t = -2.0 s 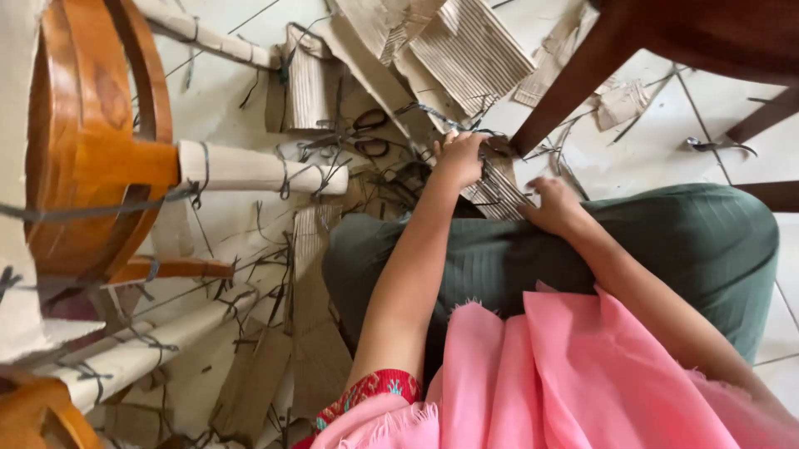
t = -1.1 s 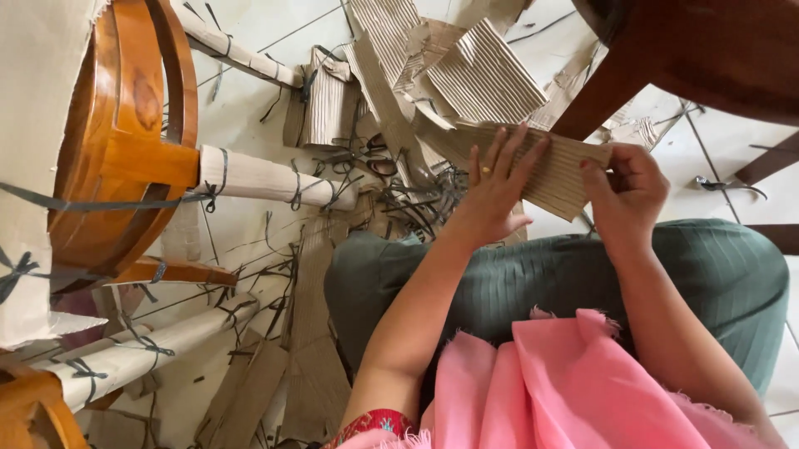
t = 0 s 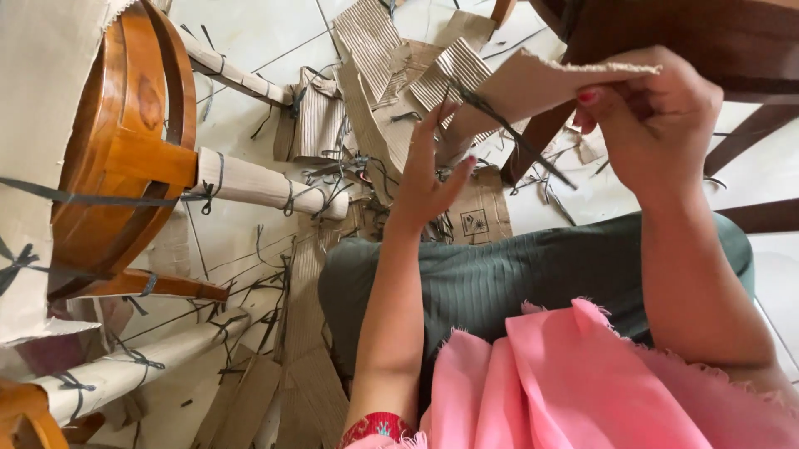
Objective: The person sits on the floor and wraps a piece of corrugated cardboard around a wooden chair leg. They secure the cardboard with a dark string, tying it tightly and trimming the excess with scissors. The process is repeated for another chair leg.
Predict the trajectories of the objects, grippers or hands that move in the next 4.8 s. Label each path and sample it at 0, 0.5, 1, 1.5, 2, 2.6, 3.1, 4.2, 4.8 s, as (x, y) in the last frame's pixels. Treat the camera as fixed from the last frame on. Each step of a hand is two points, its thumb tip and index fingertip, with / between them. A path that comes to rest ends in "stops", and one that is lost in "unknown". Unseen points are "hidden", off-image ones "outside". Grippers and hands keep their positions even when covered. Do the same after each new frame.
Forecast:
long corrugated cardboard strip: (524, 90) (542, 132) (542, 143) (561, 166) (555, 133) (570, 100) (523, 113) (519, 101) (528, 101)
knotted dark string: (484, 109) (508, 132) (497, 143) (468, 124) (481, 154) hidden hidden hidden hidden
tangle of dark strings: (437, 227) (437, 227) (437, 227) (437, 227) (437, 227) (437, 227) (415, 220) (431, 197) (407, 209)
left hand: (472, 155)/(449, 102) (488, 214)/(465, 144) (487, 158)/(491, 153) (467, 131)/(468, 120) (445, 175)/(474, 140) (485, 163)/(484, 160) (486, 170)/(487, 175) (511, 163)/(517, 177) (480, 182)/(485, 161)
right hand: (589, 89)/(594, 84) (609, 123)/(610, 132) (596, 136)/(601, 141) (633, 141)/(622, 134) (646, 116)/(638, 123) (639, 92)/(639, 126) (586, 113)/(598, 136) (591, 109)/(602, 128) (601, 126)/(608, 133)

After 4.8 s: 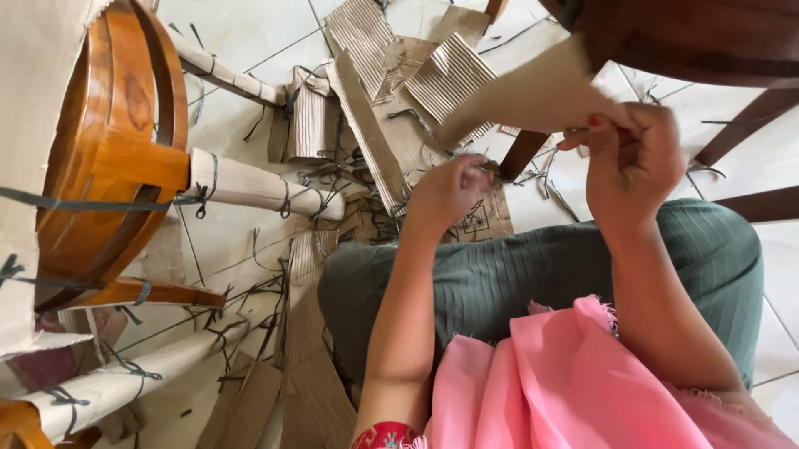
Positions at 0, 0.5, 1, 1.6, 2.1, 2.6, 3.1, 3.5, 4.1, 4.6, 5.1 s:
long corrugated cardboard strip: (531, 96) (540, 135) (541, 125) (562, 146) (587, 163) (565, 102) (570, 100) (573, 94) (579, 105) (581, 100) (580, 87)
tangle of dark strings: (406, 210) (423, 201) stops
left hand: (481, 180)/(485, 159) (512, 146)/(496, 164) (503, 141)/(489, 154) (537, 170)/(537, 153) (558, 158)/(568, 148) (554, 76)/(550, 48) (552, 63)/(547, 50) (546, 88)/(547, 66) (555, 94)/(558, 67) (564, 99)/(560, 63) (569, 113)/(558, 68)
right hand: (607, 120)/(614, 127) (577, 138)/(587, 161) (541, 151)/(561, 133) (578, 152)/(584, 168) (623, 147)/(629, 153) (586, 99)/(598, 95) (593, 81)/(606, 81) (599, 72)/(620, 52) (531, 164)/(546, 150) (548, 141)/(574, 139) (587, 143)/(581, 138)

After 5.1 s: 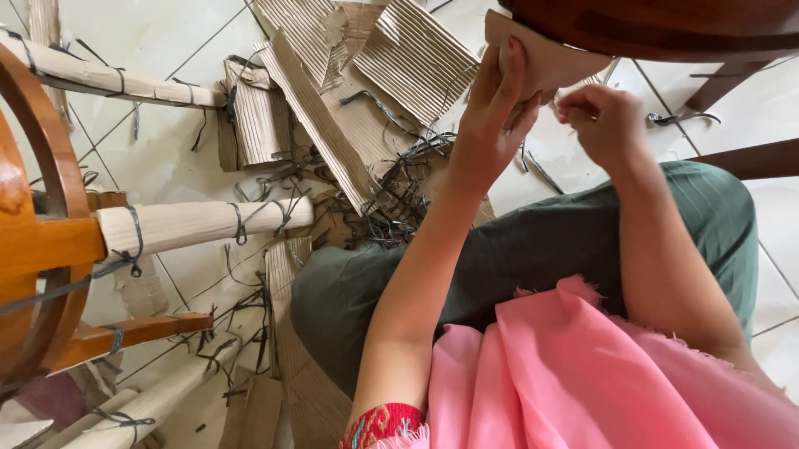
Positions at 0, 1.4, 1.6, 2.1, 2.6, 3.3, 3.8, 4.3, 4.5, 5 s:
long corrugated cardboard strip: (549, 65) (562, 113) (562, 113) (562, 113) (562, 113) (562, 113) (611, 86) (567, 159) (528, 225) (548, 200)
length of dark string: hidden hidden hidden hidden hidden hidden (536, 166) (553, 159) (563, 155) (599, 140)
left hand: (540, 97)/(519, 54) (439, 145)/(431, 122) (511, 218)/(524, 205) (570, 428)/(625, 408) (463, 336)/(500, 292) (482, 304)/(539, 260) (534, 249)/(613, 221) (500, 155)/(487, 151) (509, 175)/(498, 166) (476, 239)/(483, 182)
right hand: (567, 114)/(560, 111) (486, 190)/(503, 203) (498, 175)/(522, 184) (449, 203)/(451, 199) (388, 171)/(393, 166) (546, 154)/(557, 137) (521, 125)/(548, 132) (513, 215)/(513, 232) (494, 285)/(506, 307) (619, 119)/(667, 86)

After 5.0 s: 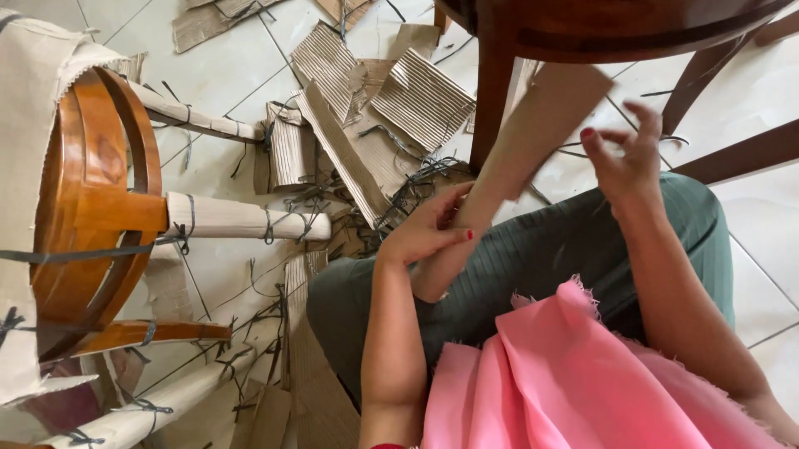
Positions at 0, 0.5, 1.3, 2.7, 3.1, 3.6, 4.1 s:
long corrugated cardboard strip: (512, 162) (490, 141) (474, 78) (468, 61) (461, 77) (456, 77) (451, 74)
length of dark string: (574, 151) (569, 143) (547, 91) (553, 105) (551, 107) (534, 127) (547, 175)
left hand: (472, 230)/(478, 186) (442, 198)/(455, 158) (487, 118)/(457, 90) (507, 95)/(467, 72) (504, 98)/(467, 77) stops
right hand: (587, 132)/(624, 105) (558, 121)/(559, 121) (534, 79)/(528, 86) (594, 122)/(574, 110) (582, 122)/(575, 104) (521, 121)/(552, 68) (571, 108)/(567, 88)

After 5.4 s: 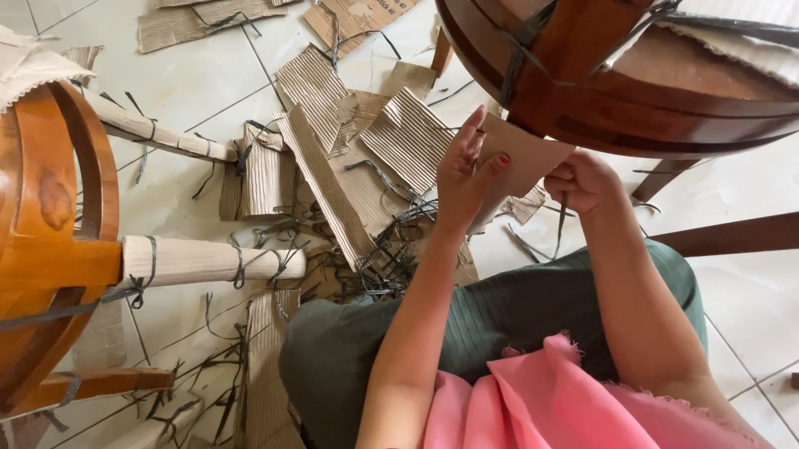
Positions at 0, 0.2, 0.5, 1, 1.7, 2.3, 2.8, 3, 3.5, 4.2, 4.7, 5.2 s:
length of dark string: (562, 215) (570, 217) (556, 173) (490, 148) (499, 164) (530, 171) (536, 190) (518, 184) (549, 178) (529, 164) (510, 180) (511, 162)
left hand: (508, 154)/(481, 110) (509, 156)/(465, 111) (504, 155)/(471, 156) (503, 153)/(488, 179) (527, 192)/(538, 203) (513, 191)/(519, 176) (511, 169)/(520, 167) (505, 166)/(514, 165) (524, 178)/(527, 175) (527, 161)/(521, 163) (539, 163)/(518, 132) (519, 170)/(512, 174)
right hand: (550, 157)/(556, 154) (561, 157)/(558, 148) (566, 183)/(562, 170) (555, 161)/(553, 156) (531, 178)/(531, 159) (551, 159)/(547, 147) (525, 184)/(551, 166) (502, 193)/(511, 185) (499, 189)/(497, 178) (538, 168)/(529, 174) (546, 166)/(535, 164) (532, 168)/(527, 171)

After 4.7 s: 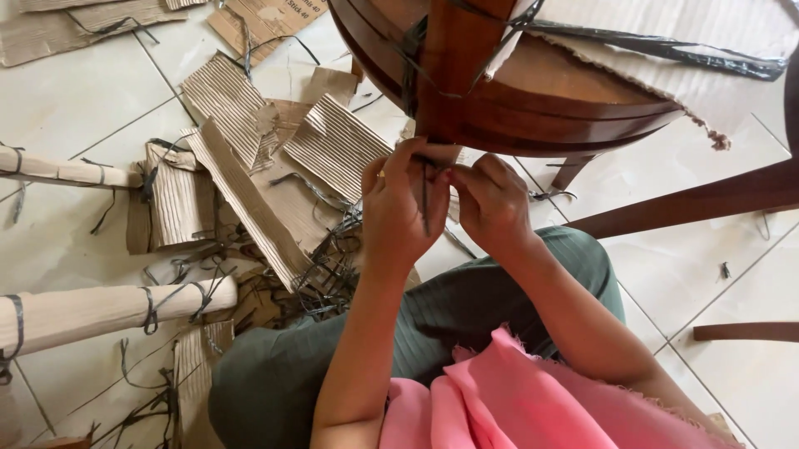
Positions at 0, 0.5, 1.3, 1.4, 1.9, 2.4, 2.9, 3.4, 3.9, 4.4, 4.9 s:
length of dark string: (426, 190) (427, 170) (426, 177) (428, 175) (427, 169) (447, 170) (431, 156) (446, 177) (436, 170) (443, 173) (445, 175)
left hand: (450, 172)/(424, 143) (435, 178)/(430, 182) (392, 174)/(391, 187) (383, 174)/(379, 189) (404, 181)/(383, 167) (424, 171)/(434, 170) (437, 176)/(439, 174) (436, 173)/(433, 168) (436, 180)/(431, 178) (422, 183)/(429, 164) (438, 185)/(426, 164)
right hand: (460, 172)/(449, 172) (448, 175)/(443, 179) (451, 185)/(450, 194) (452, 183)/(452, 189) (456, 159)/(453, 171) (461, 178)/(454, 188) (438, 182)/(431, 187) (455, 177)/(450, 179) (455, 176)/(447, 175) (450, 180)/(444, 179) (456, 177)/(444, 186)

